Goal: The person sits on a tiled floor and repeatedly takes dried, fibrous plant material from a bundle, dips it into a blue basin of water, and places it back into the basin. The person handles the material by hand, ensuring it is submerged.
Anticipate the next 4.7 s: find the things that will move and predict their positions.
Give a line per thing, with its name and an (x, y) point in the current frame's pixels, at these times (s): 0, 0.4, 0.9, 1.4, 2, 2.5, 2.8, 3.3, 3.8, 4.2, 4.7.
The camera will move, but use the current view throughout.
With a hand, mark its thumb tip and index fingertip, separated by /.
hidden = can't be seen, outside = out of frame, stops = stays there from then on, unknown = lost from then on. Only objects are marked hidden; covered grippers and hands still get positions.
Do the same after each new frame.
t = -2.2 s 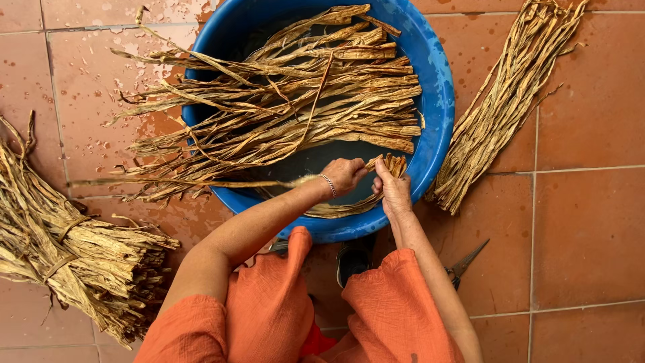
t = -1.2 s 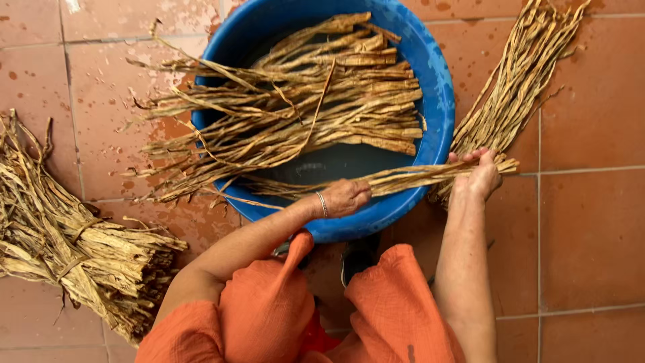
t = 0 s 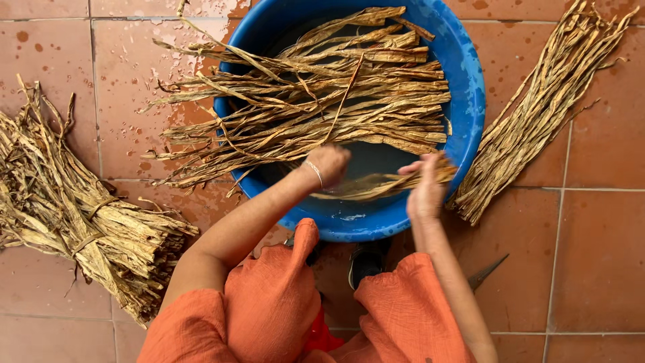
thick bunch of dried plant stalks: (381, 186) (370, 200) (376, 200) (366, 202) (411, 180) (450, 177) (421, 182) (376, 204) (370, 202) (374, 203) (380, 197)
left hand: (343, 167)/(340, 164) (345, 128)/(344, 107) (362, 188)/(369, 182) (398, 162)/(402, 159) (384, 182)/(378, 187) (334, 181)/(328, 182) (307, 193)/(308, 190) (365, 127)/(371, 119) (369, 163)/(366, 160) (367, 130)/(372, 123) (372, 177)/(371, 171)
right hand: (434, 156)/(422, 155) (409, 165)/(404, 163) (416, 155)/(415, 148) (403, 160)/(389, 155) (494, 154)/(476, 155) (578, 190)/(563, 187) (537, 165)/(518, 169) (406, 167)/(408, 164) (415, 163)/(403, 159) (411, 165)/(401, 164) (420, 161)/(408, 152)

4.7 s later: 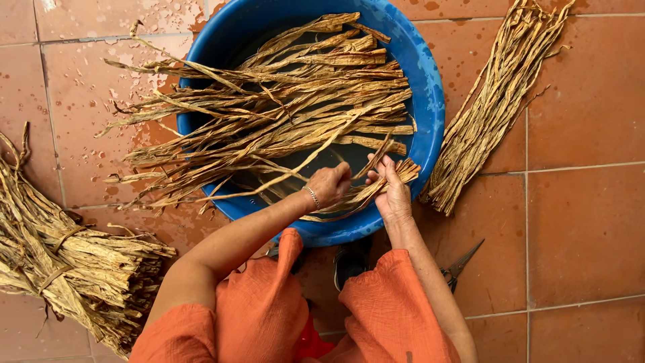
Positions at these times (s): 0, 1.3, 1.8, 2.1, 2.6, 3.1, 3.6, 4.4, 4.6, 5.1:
thick bunch of dried plant stalks: (358, 201) (361, 183) (388, 176) (412, 173) (373, 175) (366, 193) (370, 184) (405, 133) (431, 103) (443, 131)
left hand: (348, 181)/(347, 176) (369, 175)/(376, 181) (350, 190)/(347, 193) (325, 191)/(320, 194) (300, 184)/(298, 184) (344, 139)/(355, 116) (345, 189)/(354, 163) (449, 82)/(439, 73) (462, 51)/(447, 56) (381, 145)/(371, 149)
right hand: (392, 162)/(380, 153) (399, 151)/(387, 154) (476, 152)/(472, 150) (516, 157)/(509, 155) (422, 151)/(406, 152) (412, 154)/(405, 156) (414, 143)/(404, 138) (488, 35)/(464, 47) (516, 11)/(493, 19) (624, 68)/(592, 73)

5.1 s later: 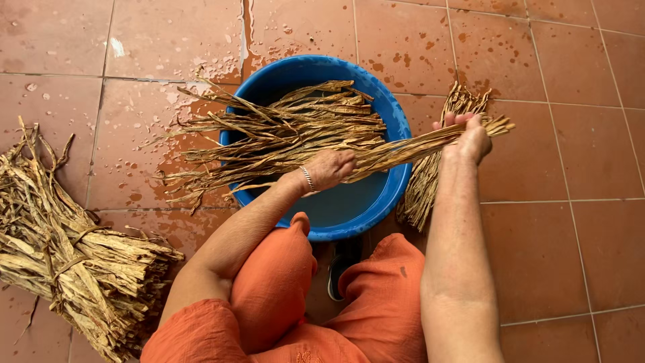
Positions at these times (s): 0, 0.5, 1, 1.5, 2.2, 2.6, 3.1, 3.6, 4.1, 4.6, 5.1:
thick bunch of dried plant stalks: (393, 153) (409, 160) (426, 155) (413, 137) (332, 195) (341, 189) (317, 193) (329, 175) (382, 117) (421, 111) (428, 112)
left hand: (354, 163)/(346, 168) (312, 174)/(307, 178) (309, 184)/(307, 145) (352, 162)/(354, 159) (280, 204)/(281, 198) (288, 213)/(282, 207) (259, 206)/(260, 205) (278, 202)/(276, 188) (391, 129)/(382, 126) (340, 157)/(331, 156) (306, 123)/(309, 119)
right hand: (482, 117)/(467, 119) (525, 135)/(515, 132) (508, 102)/(491, 113) (528, 77)/(505, 118) (365, 172)/(366, 175) (382, 165)/(385, 166) (348, 187)/(350, 185) (369, 148)/(373, 151) (407, 74)/(400, 88) (534, 56)/(512, 76) (564, 129)/(547, 130)

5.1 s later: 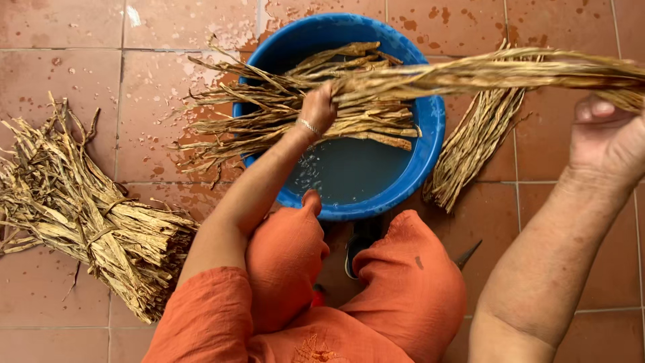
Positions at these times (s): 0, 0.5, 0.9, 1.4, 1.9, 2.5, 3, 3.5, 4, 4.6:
thick bunch of dried plant stalks: (474, 74) (422, 154) (445, 129) (511, 113) (492, 113) (492, 113) hidden hidden hidden hidden
left hand: (333, 91)/(336, 87) (328, 121)/(320, 114) (380, 75)/(384, 67) (397, 153)/(400, 148) (343, 154)/(343, 151) (326, 162)/(324, 160) (317, 152)/(316, 148) (305, 162)/(310, 151) (318, 153)/(320, 152) (342, 169)/(354, 156)
right hand: outside/(628, 90) (500, 162)/(501, 159) (524, 206)/(514, 198) (472, 159)/(487, 156) (434, 196)/(422, 170) (467, 189)/(463, 179) (359, 173)/(343, 151) (379, 198)/(365, 167) (479, 154)/(493, 112) (360, 186)/(362, 168)

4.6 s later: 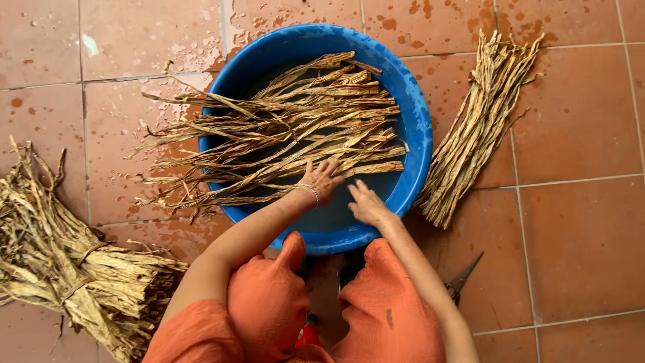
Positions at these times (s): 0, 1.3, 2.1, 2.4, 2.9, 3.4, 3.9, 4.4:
thin bunch of dried plant stalks: hidden (343, 205) (386, 188) (378, 191) (343, 210) (366, 208) (357, 205) (355, 212)
left hand: (328, 192)/(340, 176) (394, 171)/(393, 180) (350, 199)/(347, 197) (305, 211)/(309, 209) (332, 184)/(338, 167) (343, 213)/(354, 213) (333, 192)/(340, 181) (367, 183)/(372, 185)
right hand: (350, 206)/(351, 186) (397, 155)/(380, 155) (498, 168)/(480, 168) (489, 162)/(470, 162) (374, 184)/(369, 183) (388, 167)/(381, 168) (384, 165)/(388, 161) (382, 169)/(375, 169)

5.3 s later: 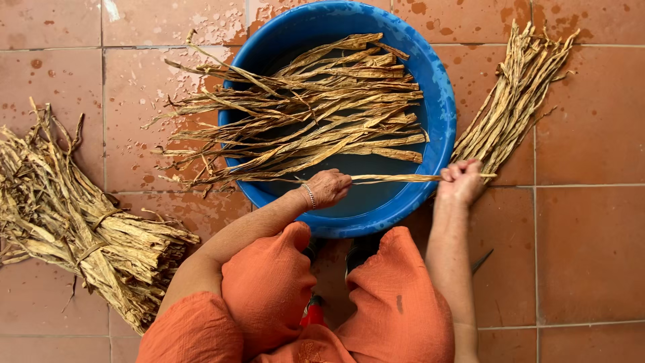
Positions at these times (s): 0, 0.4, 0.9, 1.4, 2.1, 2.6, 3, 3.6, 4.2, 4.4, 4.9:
thin bunch of dried plant stalks: (388, 178) (394, 182) (360, 208) (358, 207) (356, 207) (353, 197) (360, 188) (407, 179) (408, 188) (376, 200) (359, 197)
left hand: (347, 190)/(343, 188) (310, 198)/(312, 196) (326, 167)/(335, 152) (320, 188)/(329, 188) (367, 173)/(366, 174) (386, 163)/(388, 163) (381, 178)/(379, 182) (349, 189)/(344, 188) (327, 185)/(342, 165) (310, 193)/(316, 187) (330, 173)/(340, 156)
right hand: (481, 160)/(471, 161) (474, 158)/(464, 164) (388, 168)/(384, 168) (393, 165)/(388, 164) (386, 163)/(385, 171) (392, 161)/(379, 155) (428, 153)/(415, 153) (514, 176)/(511, 170) (480, 155)/(472, 155) (419, 158)/(419, 159) (394, 170)/(383, 169)

